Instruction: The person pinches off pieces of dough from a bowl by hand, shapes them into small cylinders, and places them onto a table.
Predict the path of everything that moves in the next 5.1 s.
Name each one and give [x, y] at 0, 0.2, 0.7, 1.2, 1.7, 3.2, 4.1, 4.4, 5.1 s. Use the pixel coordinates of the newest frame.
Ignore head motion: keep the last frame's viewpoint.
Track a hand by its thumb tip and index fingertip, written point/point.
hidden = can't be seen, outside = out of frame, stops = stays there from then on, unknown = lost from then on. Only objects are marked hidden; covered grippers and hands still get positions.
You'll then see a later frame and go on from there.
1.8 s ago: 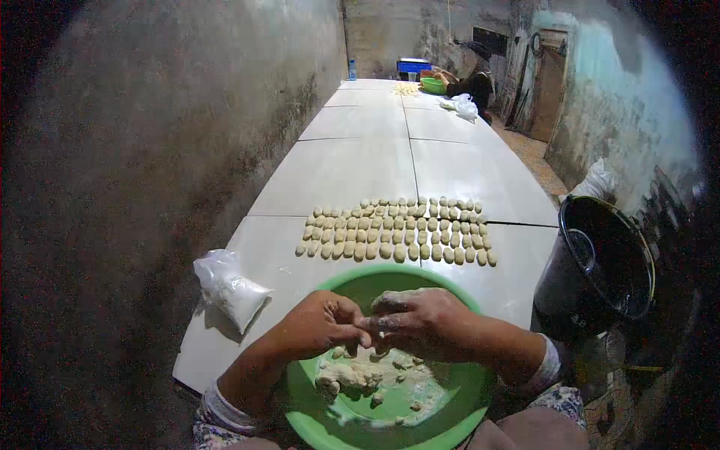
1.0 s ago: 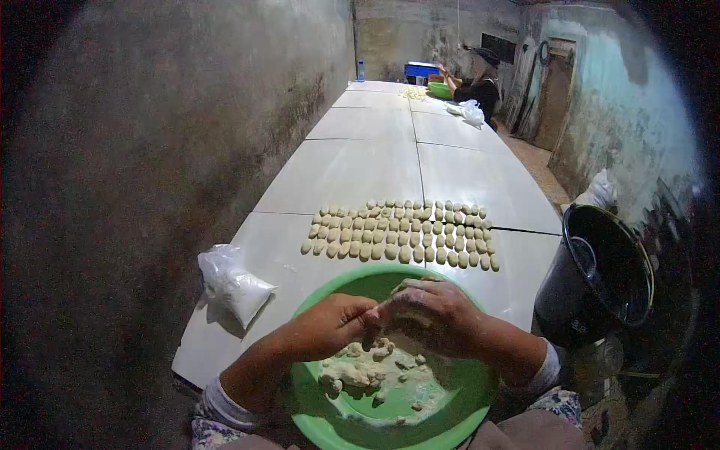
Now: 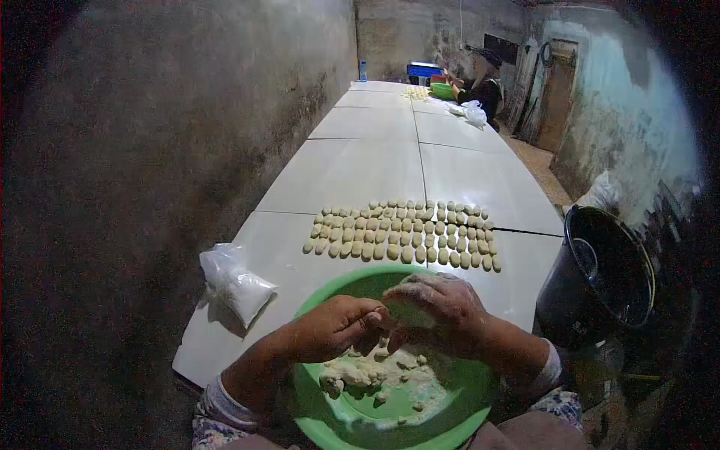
left hand: [383, 317]/[378, 329] [384, 316]/[380, 329] [387, 331]/[383, 332] [386, 330]/[386, 339] [376, 333]/[384, 330] [380, 335]/[386, 330] [391, 334]/[395, 313] [388, 330]/[398, 314] [385, 324]/[390, 324]
right hand: [397, 329]/[397, 301] [394, 329]/[389, 308] [396, 332]/[400, 318] [398, 332]/[403, 324] [401, 339]/[390, 326] [396, 343]/[387, 318] [403, 334]/[390, 312] [404, 330]/[383, 302] [410, 324]/[382, 310]

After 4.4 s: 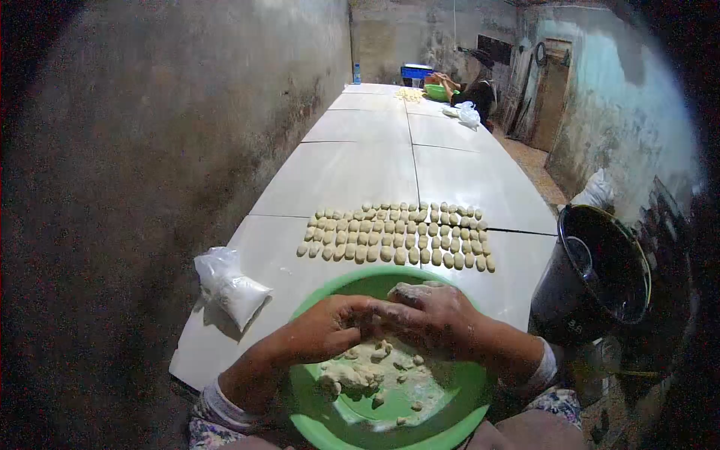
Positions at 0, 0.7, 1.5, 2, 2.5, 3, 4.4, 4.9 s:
left hand: [381, 331]/[390, 316] [377, 325]/[383, 325] [377, 324]/[385, 337] [377, 319]/[380, 335] [381, 325]/[383, 337] [377, 318]/[379, 335] stops
right hand: [396, 331]/[375, 303] [402, 325]/[374, 312] [394, 326]/[385, 319] [395, 327]/[389, 317] [389, 330]/[389, 319] [394, 329]/[387, 313] [392, 328]/[390, 307] [394, 310]/[393, 303]

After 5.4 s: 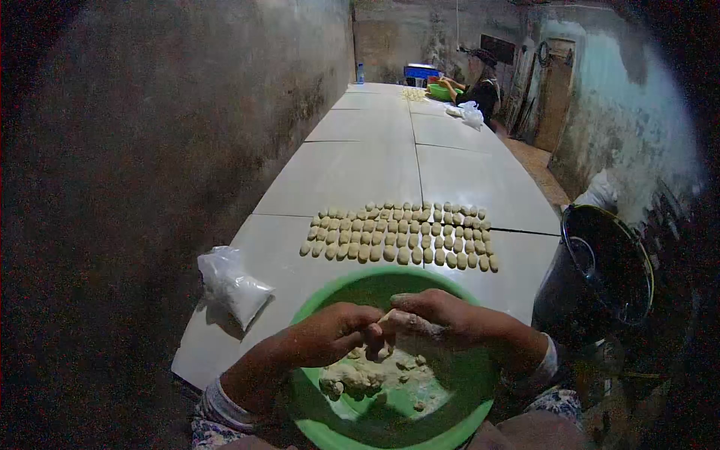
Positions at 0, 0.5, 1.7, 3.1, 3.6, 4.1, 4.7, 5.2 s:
green plastic bowl: [393, 362] [393, 362] [393, 362] [331, 320] [332, 321] [334, 321] stops
handful of shaped dough pieces: [387, 318] [389, 313] [393, 301] [374, 206] [370, 207] stops
left hand: [384, 329]/[379, 342] [384, 317]/[376, 341] [379, 310]/[375, 317] [294, 319]/[299, 313] stops
right hand: [396, 314]/[392, 323] [391, 323]/[389, 296] [400, 313]/[395, 295] [373, 203]/[367, 198] [369, 205]/[362, 185] [374, 205]/[366, 176] [371, 195]/[373, 175] [368, 184]/[372, 176]

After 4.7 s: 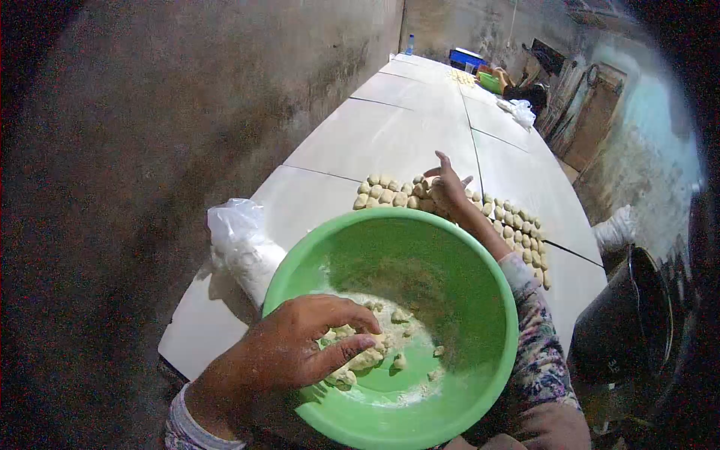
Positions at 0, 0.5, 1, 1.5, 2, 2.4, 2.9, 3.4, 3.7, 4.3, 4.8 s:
green plastic bowl: [390, 326] [390, 325] [392, 327] [393, 328] [393, 330] [398, 332] [471, 341] stops
large dough lump: [358, 358] [358, 358] [358, 358] [358, 358] [358, 358] [341, 340] [400, 365] [414, 354] [430, 339] [440, 335] [458, 326]
right hand: [432, 172]/[436, 150] [433, 159]/[434, 152] [426, 169]/[429, 167] [420, 162]/[430, 152] [437, 167]/[435, 149] [363, 363]/[347, 344] [470, 407]/[468, 398] [487, 372]/[476, 364] [496, 361]/[488, 346] [508, 330]/[501, 327] [561, 353]/[558, 342]

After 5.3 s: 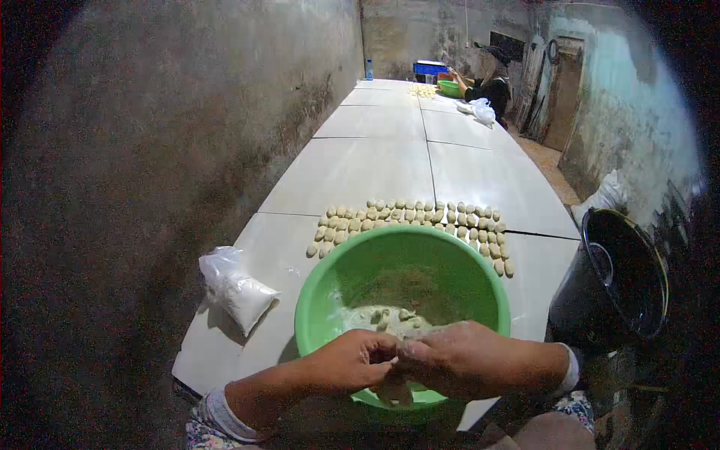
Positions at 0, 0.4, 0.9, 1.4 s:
large dough lump: [394, 380] [411, 368] stops
small dough strip: hidden [389, 328] [399, 338] [465, 260]
left hand: [400, 361]/[408, 356] [390, 327]/[396, 315] [401, 335]/[414, 342] [393, 334]/[390, 359]
right hand: [419, 374]/[403, 347] [408, 357]/[402, 326] [422, 342]/[413, 333] [478, 282]/[474, 274]

